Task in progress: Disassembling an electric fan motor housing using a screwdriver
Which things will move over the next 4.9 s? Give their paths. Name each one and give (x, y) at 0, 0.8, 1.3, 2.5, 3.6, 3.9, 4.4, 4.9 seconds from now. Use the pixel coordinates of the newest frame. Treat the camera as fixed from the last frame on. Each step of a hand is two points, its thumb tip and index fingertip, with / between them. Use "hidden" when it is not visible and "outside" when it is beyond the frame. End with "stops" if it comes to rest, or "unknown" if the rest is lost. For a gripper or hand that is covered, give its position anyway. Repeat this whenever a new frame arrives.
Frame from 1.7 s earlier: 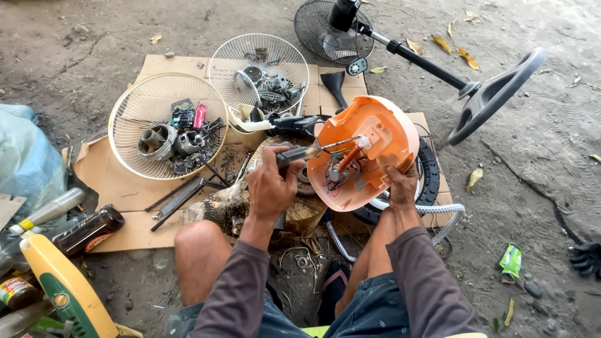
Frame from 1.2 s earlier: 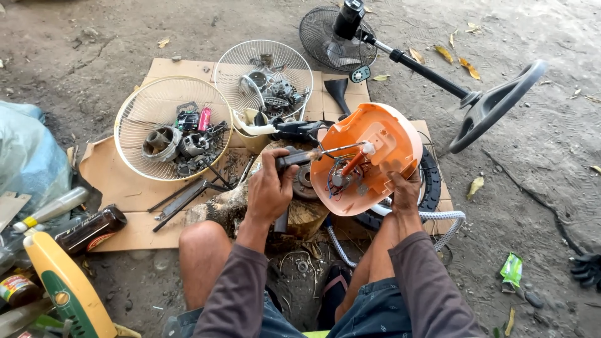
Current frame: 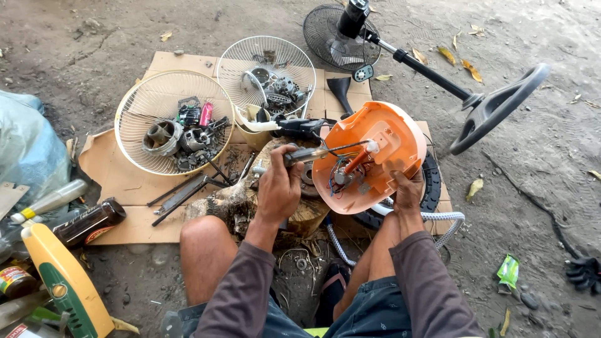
left hand: (300, 160)/(294, 146) (293, 154)/(285, 163) (300, 158)/(293, 145) (303, 158)/(286, 173) (299, 163)/(295, 149) (296, 160)/(293, 148) (303, 160)/(300, 141) (299, 154)/(293, 152)

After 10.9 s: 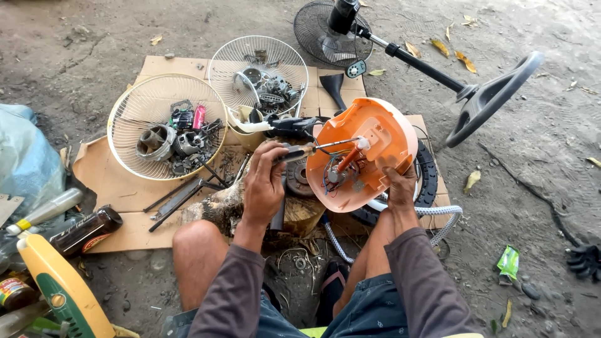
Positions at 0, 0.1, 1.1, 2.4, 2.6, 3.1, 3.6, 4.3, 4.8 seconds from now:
orange plastic appliance housing: (362, 154) (362, 154) (361, 157) (359, 161) (359, 161) (361, 160) (353, 153) (341, 161) (334, 158)
black-handled screwdriver: (314, 148) (315, 148) (315, 150) (313, 154) (313, 155) (313, 152) (296, 157) (284, 164) (279, 162)
left hand: (285, 160)/(290, 149) (288, 162)/(292, 145) (285, 163)/(275, 132) (284, 171)/(276, 145) (285, 170)/(280, 150) (284, 165)/(278, 150) (265, 175)/(261, 161) (255, 178)/(252, 166) (252, 183)/(256, 170)
right hand: (383, 170)/(397, 156) (384, 170)/(397, 157) (383, 170)/(397, 157) (382, 175)/(396, 163) (381, 175)/(396, 163) (381, 172)/(397, 158) (380, 165)/(386, 148) (366, 174)/(368, 152) (358, 168)/(364, 145)

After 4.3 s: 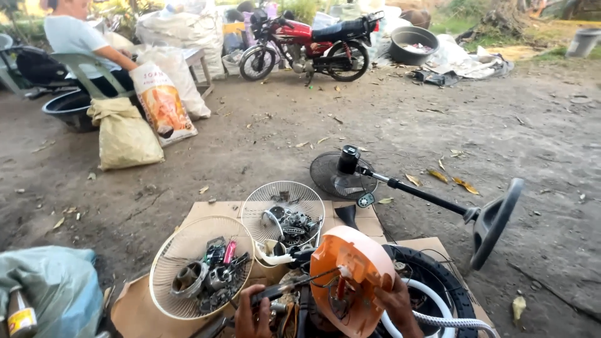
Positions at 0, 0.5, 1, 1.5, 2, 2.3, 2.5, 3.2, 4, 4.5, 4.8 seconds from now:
black-handled screwdriver: (292, 285) (288, 283) (298, 285) (298, 284) (304, 287) (305, 287) (307, 287) (305, 284) stops
left hand: (266, 301)/(263, 288) (263, 306)/(266, 293) (278, 308)/(277, 292) (282, 301)/(280, 289) (292, 309)/(287, 292) (293, 311)/(289, 291) (292, 308)/(288, 296) (289, 302)/(283, 292) (290, 312)/(280, 287) (286, 300)/(285, 293) (288, 307)/(284, 294)
right hand: (378, 293)/(377, 270) (368, 286)/(371, 262) (378, 285)/(378, 262) stops

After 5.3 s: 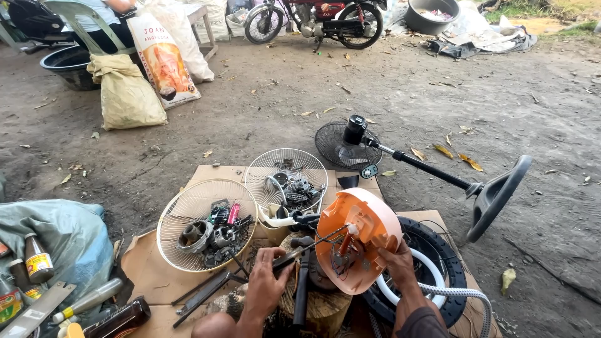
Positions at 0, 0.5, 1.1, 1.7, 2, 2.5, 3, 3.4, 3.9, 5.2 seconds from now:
left hand: (290, 268)/(284, 254) (297, 268)/(284, 248) (298, 267)/(287, 249) (291, 259)/(289, 258) (291, 267)/(285, 256) (294, 269)/(288, 255) (301, 274)/(288, 249) (292, 262)/(287, 258) stops

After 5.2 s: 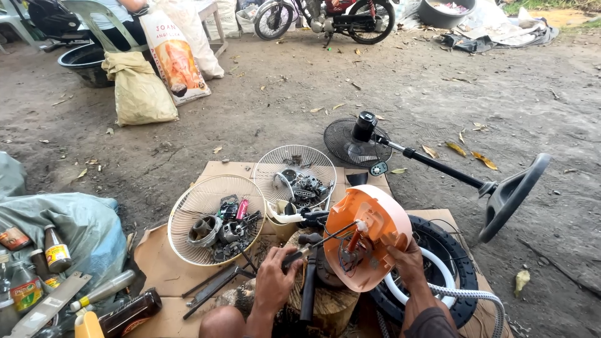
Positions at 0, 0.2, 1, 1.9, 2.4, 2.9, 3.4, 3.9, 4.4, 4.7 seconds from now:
left hand: (301, 261)/(297, 251) (298, 257)/(296, 251) (296, 255)/(293, 251) (298, 264)/(289, 245) (292, 254)/(291, 246) (291, 254)/(291, 250) (290, 261)/(292, 250) (292, 254)/(287, 245) (286, 252)/(288, 252) (296, 261)/(288, 248)

